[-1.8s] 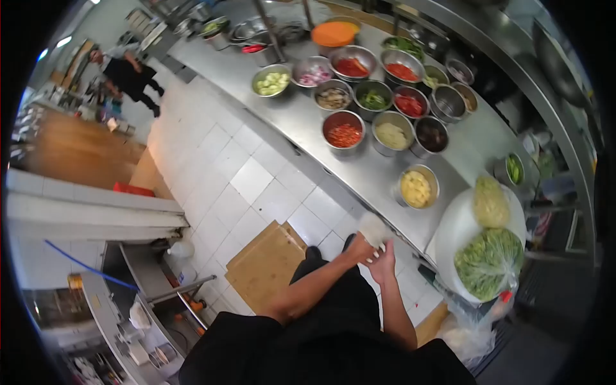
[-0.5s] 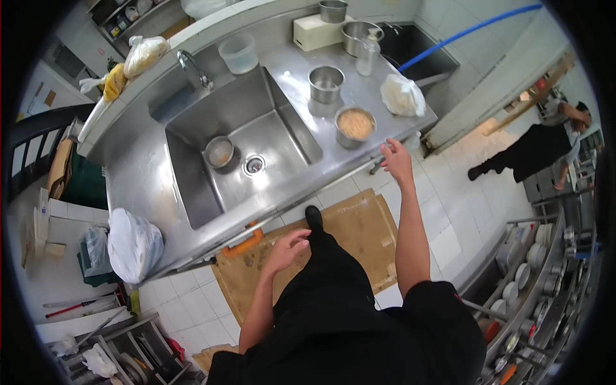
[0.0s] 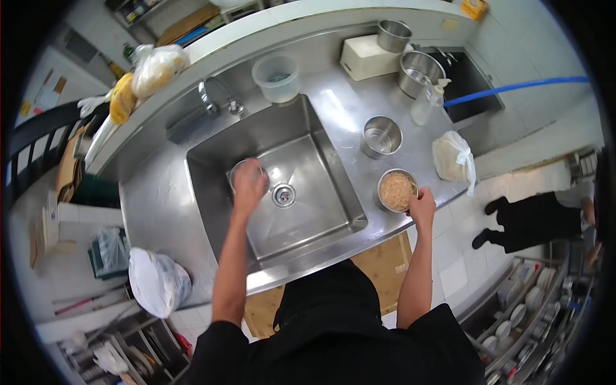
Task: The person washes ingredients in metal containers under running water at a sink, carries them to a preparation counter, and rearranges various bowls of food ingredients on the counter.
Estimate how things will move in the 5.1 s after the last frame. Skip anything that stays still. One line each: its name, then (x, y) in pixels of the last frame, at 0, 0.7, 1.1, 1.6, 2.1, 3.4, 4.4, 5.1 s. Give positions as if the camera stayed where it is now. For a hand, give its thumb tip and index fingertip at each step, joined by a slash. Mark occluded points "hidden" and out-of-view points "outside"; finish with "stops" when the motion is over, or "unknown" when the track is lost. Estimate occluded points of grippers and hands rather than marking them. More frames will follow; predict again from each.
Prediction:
metal container of shredded beige food: (397, 191) (393, 202) (381, 204) (279, 160) (235, 166) (257, 139) (256, 135) (272, 175)
left hand: (263, 174)/(259, 162) (240, 123)/(225, 109) (243, 116)/(247, 114) (248, 128)/(261, 129) (219, 160)/(232, 159) (241, 129)/(262, 132) (238, 124)/(259, 129) (255, 160)/(270, 163)
right hand: (413, 195)/(413, 190) (398, 213)/(398, 218) (390, 207)/(388, 211) (295, 160)/(301, 159) (215, 131)/(218, 131) (244, 147)/(251, 143) (244, 138)/(252, 135) (256, 173)/(263, 173)

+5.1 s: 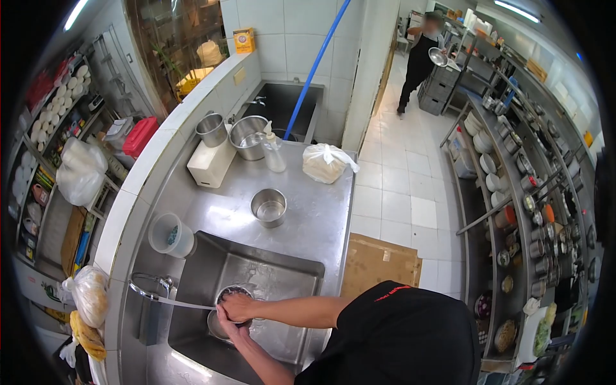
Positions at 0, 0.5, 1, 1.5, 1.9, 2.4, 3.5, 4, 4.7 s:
metal container of shredded beige food: (234, 303) (241, 310) (244, 309) (255, 308) (253, 305) (254, 301) (200, 325) (200, 317) (196, 324)
left hand: (214, 305)/(224, 297) (217, 317)/(218, 310) (182, 288)/(188, 287) (165, 280)/(169, 274) (166, 279)/(170, 274) (165, 273)/(168, 269) (193, 335)/(197, 337) (191, 330)/(198, 325) (190, 336)/(194, 332)
right hand: (224, 312)/(227, 308) (230, 298)/(229, 304) (238, 290)/(232, 304) (254, 288)/(247, 302) (250, 285)/(242, 299) (255, 282)/(246, 295) (187, 321)/(194, 323) (200, 325)/(198, 322) (182, 326)/(180, 324)

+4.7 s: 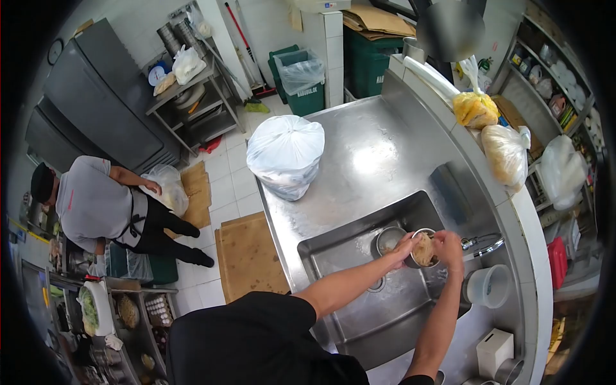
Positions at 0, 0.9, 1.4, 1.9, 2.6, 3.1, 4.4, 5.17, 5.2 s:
metal container of shredded beige food: (424, 248) (436, 271) (436, 264) (438, 270) (422, 292) (429, 255) (428, 263) (435, 281) (435, 283)
left hand: (421, 232)/(418, 233) (434, 257)/(433, 260) (437, 248)/(438, 246) (451, 265)/(443, 248) (461, 283)/(458, 280) (438, 243)/(428, 239) (428, 249)/(426, 251) (438, 264)/(437, 266) (438, 266)/(437, 268)
right hand: (434, 238)/(436, 236) (429, 265)/(431, 264) (435, 253)/(432, 256) (445, 258)/(438, 254) (439, 291)/(439, 275) (428, 241)/(427, 243) (419, 275)/(420, 273) (434, 271)/(436, 272) (434, 273)/(436, 273)

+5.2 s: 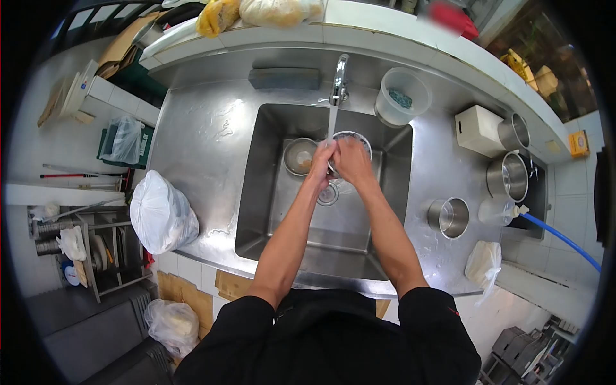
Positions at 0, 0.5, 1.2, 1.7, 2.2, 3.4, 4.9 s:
metal container of shredded beige food: (348, 153) (350, 165) (366, 186) (326, 145) (322, 147) (335, 158) (373, 204)
left hand: (332, 141)/(337, 140) (350, 153)/(340, 147) (362, 114)/(356, 118) (317, 129)/(319, 133) (302, 138)/(310, 136) (318, 148)/(321, 147) (362, 117)/(361, 119)
right hand: (335, 149)/(339, 146) (343, 157)/(343, 156) (383, 180)/(367, 168) (313, 141)/(313, 139) (316, 129)/(313, 127) (320, 155)/(327, 155) (366, 198)/(366, 187)

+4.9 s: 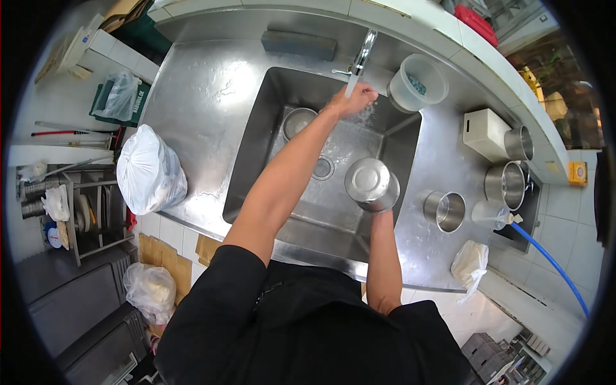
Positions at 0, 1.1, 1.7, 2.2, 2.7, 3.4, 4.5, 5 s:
metal container of shredded beige food: (372, 185) (328, 122) (335, 129) (349, 122) (372, 155) (365, 141) (348, 127) (375, 174)
left hand: (377, 95)/(374, 97) (310, 113)/(316, 108) (321, 120)/(326, 114) (354, 92)/(357, 93) (371, 107)/(371, 107) (370, 174)/(378, 138) (350, 110)/(351, 109) (343, 85)/(339, 80)
right hand: (366, 178)/(367, 167) (324, 115)/(324, 114) (328, 104)/(329, 100) (369, 127)/(366, 132) (390, 166)/(390, 172) (387, 146)/(384, 151) (362, 136)/(360, 140) (396, 186)/(396, 193)

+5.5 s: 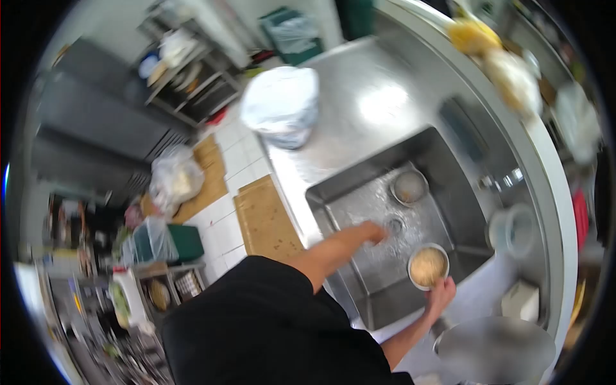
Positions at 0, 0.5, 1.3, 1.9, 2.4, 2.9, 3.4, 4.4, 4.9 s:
metal container of shredded beige food: (428, 267) (372, 260) (158, 264) (134, 269) (133, 315) (136, 338) (145, 358) stops
metal container of yellow chunks: hidden (148, 341) (148, 341) (148, 341) (148, 341) (148, 341) (148, 341) (145, 341) (168, 350)
left hand: (376, 240)/(383, 237) (343, 239)/(350, 235) (241, 324)/(245, 325) (253, 326)/(254, 326) (204, 332)/(221, 331) (206, 329)/(209, 331) (165, 356)/(168, 359) (150, 357)/(156, 360) (168, 355)/(175, 358)
right hand: (440, 279)/(439, 286) (416, 249)/(418, 259) (182, 235)/(184, 237) (149, 248)/(151, 247) (142, 295)/(143, 294) (140, 320)/(141, 318) (154, 349)/(156, 346) (144, 335)/(142, 337) (167, 349)/(168, 354)

